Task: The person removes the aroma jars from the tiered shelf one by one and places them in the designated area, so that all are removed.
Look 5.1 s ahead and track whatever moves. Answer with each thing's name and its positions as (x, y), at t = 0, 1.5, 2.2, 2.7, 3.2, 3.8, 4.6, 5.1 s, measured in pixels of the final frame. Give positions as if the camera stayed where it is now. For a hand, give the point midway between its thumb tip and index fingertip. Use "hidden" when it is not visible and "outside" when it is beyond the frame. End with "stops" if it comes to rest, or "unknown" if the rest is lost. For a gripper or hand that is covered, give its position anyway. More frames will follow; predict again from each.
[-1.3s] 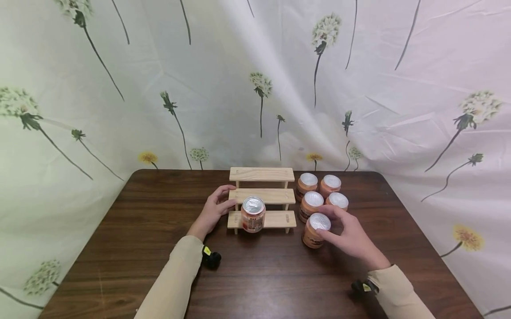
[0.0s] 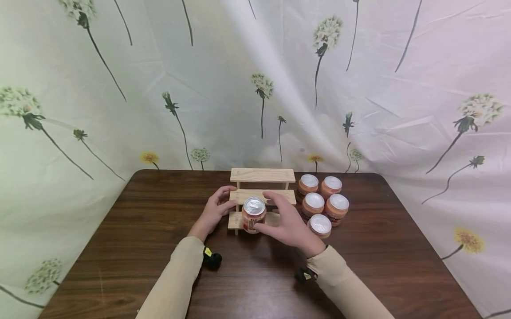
orange aroma jar with silver foil top: (254, 215) (255, 213) (274, 204) (304, 203) (337, 205) (352, 211) (351, 222) (345, 230)
right hand: (249, 209) (241, 208) (260, 201) (290, 199) (324, 201) (340, 208) (340, 217) (332, 226)

